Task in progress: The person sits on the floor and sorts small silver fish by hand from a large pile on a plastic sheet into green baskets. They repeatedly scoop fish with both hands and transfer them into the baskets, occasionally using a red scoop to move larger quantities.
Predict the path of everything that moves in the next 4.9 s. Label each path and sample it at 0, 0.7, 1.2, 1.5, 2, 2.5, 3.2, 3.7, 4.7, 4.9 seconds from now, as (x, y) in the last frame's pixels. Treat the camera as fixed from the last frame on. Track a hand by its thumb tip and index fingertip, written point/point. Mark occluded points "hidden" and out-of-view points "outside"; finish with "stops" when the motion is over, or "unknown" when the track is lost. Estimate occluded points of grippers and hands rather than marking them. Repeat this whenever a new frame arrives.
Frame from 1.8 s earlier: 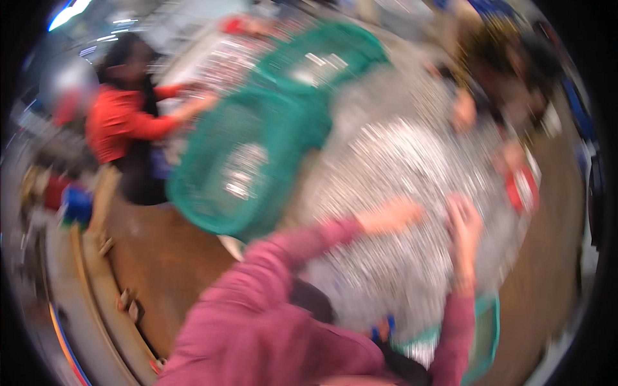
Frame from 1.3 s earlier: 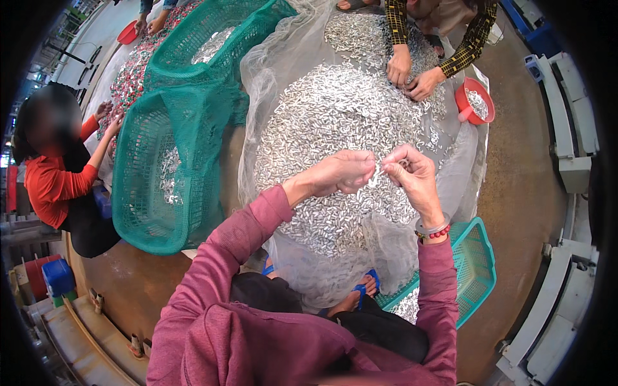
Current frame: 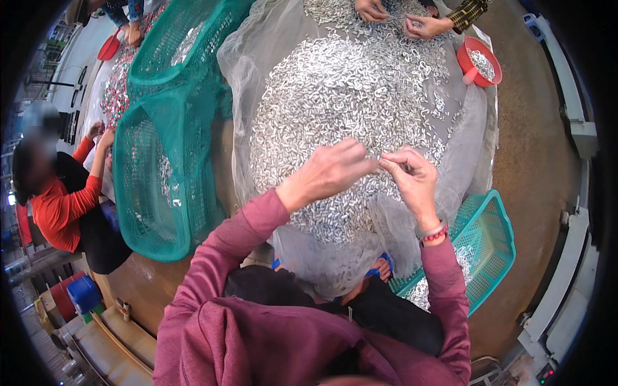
white mesh net: (352, 135) (352, 135) (352, 135) (352, 135) (352, 135) (352, 135) (352, 135) (352, 135) (379, 167) (381, 155)
handful of small silver hooks: (380, 161) (388, 161) (393, 160) (394, 138) (394, 157) (428, 163) (402, 162) hidden hidden hidden
few small silver hooks: hidden hidden (340, 137) (343, 122) (350, 128) (357, 134) hidden hidden hidden hidden
left hand: (361, 171)/(374, 164) (343, 123)/(345, 124) (343, 121)/(339, 133) (349, 113)/(349, 116) (366, 140)/(360, 135) (376, 124)/(374, 130) (413, 146)/(414, 139) (286, 125)/(290, 116) (345, 209)/(375, 188) (330, 211)/(347, 170)
right hand: (386, 159)/(386, 155) (368, 134)/(370, 127) (397, 142)/(395, 156) (383, 142)/(389, 140) (395, 157)/(392, 159) (438, 148)/(425, 148) (418, 150)/(399, 143) (495, 270)/(494, 265) (490, 252)/(482, 254) (469, 263)/(477, 240)

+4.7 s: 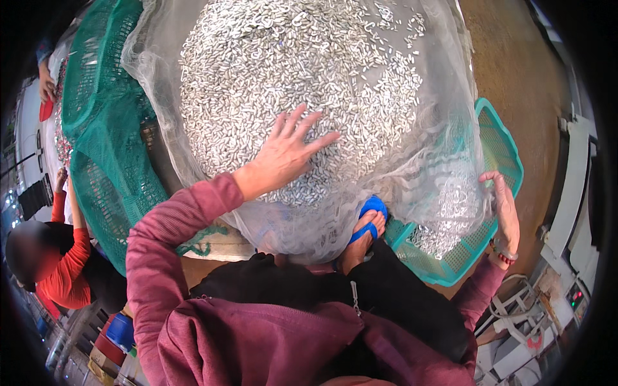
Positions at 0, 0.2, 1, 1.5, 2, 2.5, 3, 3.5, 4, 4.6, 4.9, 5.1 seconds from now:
white mesh net: (309, 106) (311, 93) (304, 82) stops
left hand: (305, 163)/(328, 130) (291, 170)/(291, 119) (376, 56)/(399, 43) (350, 83)/(350, 79) (340, 98)/(341, 94) (354, 103)/(366, 95) (277, 121)/(290, 119) (312, 102)/(316, 101) (275, 98)/(297, 64) (328, 96)/(330, 92) (328, 81)/(331, 80) (323, 79)/(326, 78)
right hand: (496, 178)/(486, 181) (472, 193)/(476, 162) (424, 92)/(421, 53) (385, 86)/(389, 65) (416, 97)/(405, 84) (373, 69)/(359, 45) (380, 98)/(367, 83) (374, 39)/(368, 22) (373, 94)/(366, 80) (357, 90)/(349, 80) (345, 81)/(335, 73) (349, 82)/(337, 77)

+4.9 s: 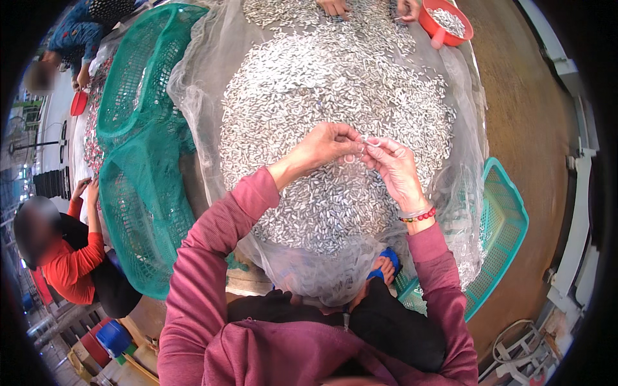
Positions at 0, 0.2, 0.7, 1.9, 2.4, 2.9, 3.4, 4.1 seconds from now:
handful of small silver hooks: (368, 144) (365, 142) (371, 153) hidden (429, 137) (440, 135) (450, 133) hidden
few small silver hooks: hidden hidden hidden hidden hidden (353, 108) (350, 98) (345, 84)
left hand: (360, 145)/(362, 144) (356, 144)/(358, 143) (359, 152)/(365, 153) (369, 118)/(370, 118) (374, 127)/(370, 123) (360, 90)/(365, 100) (382, 115)/(379, 111) (349, 89)/(346, 85)
right hand: (374, 147)/(366, 138) (378, 149)/(368, 142) (390, 157)/(386, 153) (388, 103)/(393, 104) (429, 120)/(422, 119) (375, 123)/(382, 124) (457, 112)/(448, 118) (355, 156)/(356, 151)

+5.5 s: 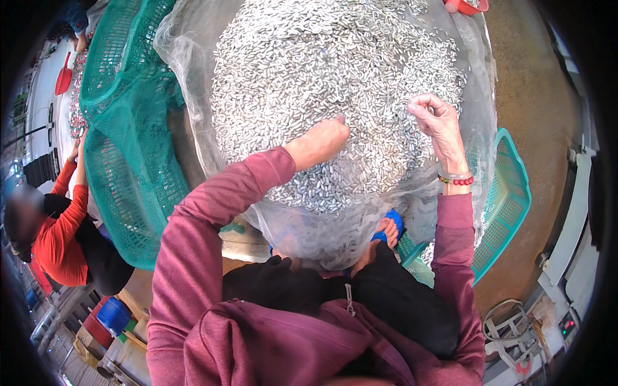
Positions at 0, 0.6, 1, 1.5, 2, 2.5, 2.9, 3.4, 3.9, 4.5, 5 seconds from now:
handful of small silver hooks: (425, 109) (403, 119) (386, 127) (390, 134) (486, 274) hidden hidden hidden hidden hidden hidden
few small silver hooks: hidden (336, 124) (377, 110) hidden hidden hidden hidden hidden hidden hidden hidden
handful of small silver hooks: hidden hidden hidden hidden hidden hidden hidden hidden (391, 124) (375, 144) (383, 144)
few small silver hooks: hidden hidden hidden hidden hidden hidden hidden (301, 89) (323, 90) (347, 92) (331, 96)
left hand: (345, 147)/(343, 138) (353, 108)/(356, 114) (377, 109)/(379, 116) (389, 89)/(396, 83) (327, 93)/(338, 90) (361, 62)/(372, 67) (360, 100)/(358, 97) (305, 82)/(312, 81) (344, 65)/(349, 73) (349, 95)/(341, 89) (330, 70)/(344, 89)
right hand: (412, 105)/(411, 106) (386, 118)/(385, 110) (402, 123)/(382, 105) (416, 123)/(393, 105) (506, 271)/(502, 251) (515, 169)/(523, 152) (376, 69)/(382, 48) (356, 129)/(351, 118) (393, 125)/(386, 112) (364, 143)/(365, 141) (387, 121)/(371, 113)

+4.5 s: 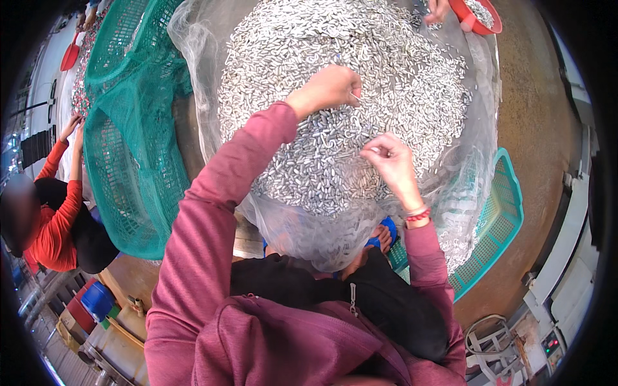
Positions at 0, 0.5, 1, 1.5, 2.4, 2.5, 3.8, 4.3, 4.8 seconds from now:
handful of small silver hooks: (379, 152) (386, 152) (393, 135) (398, 116) (360, 139) (359, 137) (386, 140) (383, 146) (384, 157)
few small silver hooks: (355, 97) (342, 100) hidden hidden (331, 115) (328, 121) (321, 106) (358, 126) (389, 146)
left hand: (357, 101)/(350, 94) (344, 74)/(356, 95) (345, 116)/(342, 112) (356, 114)/(350, 108) (353, 101)/(355, 113) (347, 115)/(348, 121) (338, 86)/(339, 106) (349, 132)/(343, 127) (393, 147)/(394, 136)
right hand: (368, 150)/(369, 147) (392, 130)/(377, 121) (364, 120)/(366, 117) (391, 117)/(398, 117) (353, 138)/(354, 137) (354, 135)/(355, 134) (375, 139)/(375, 126) (377, 148)/(379, 144) (400, 133)/(383, 120)

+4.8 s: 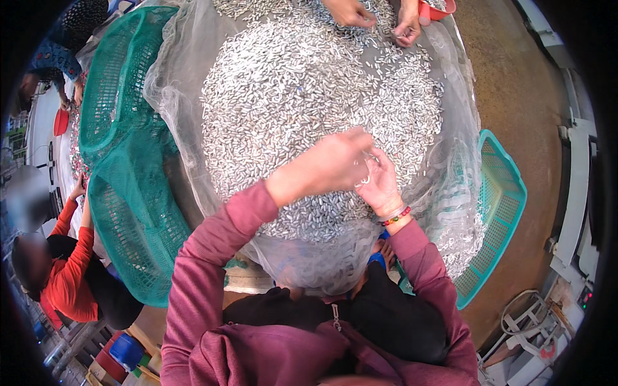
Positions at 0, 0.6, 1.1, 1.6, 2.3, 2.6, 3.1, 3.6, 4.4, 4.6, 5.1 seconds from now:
handful of small silver hooks: (364, 176) (500, 258) hidden hidden hidden hidden hidden hidden hidden hidden hidden
left hand: (366, 166)/(365, 155) (322, 116)/(322, 111) (318, 109)/(320, 105) (241, 99)/(251, 102) (241, 113)/(244, 121) (285, 152)/(280, 142) (300, 198)/(292, 161) (296, 155)/(288, 122) (318, 162)/(319, 153) (315, 155)/(306, 150) (305, 157)/(308, 151)
right hand: (375, 149)/(355, 140) (515, 242)/(506, 244) (393, 132)/(385, 111) (313, 214)/(286, 202) (390, 92)/(372, 79) (422, 61)/(412, 49) (376, 87)/(376, 65) (340, 127)/(338, 106) (372, 139)/(372, 148) (360, 152)/(361, 156) (332, 169)/(327, 162)

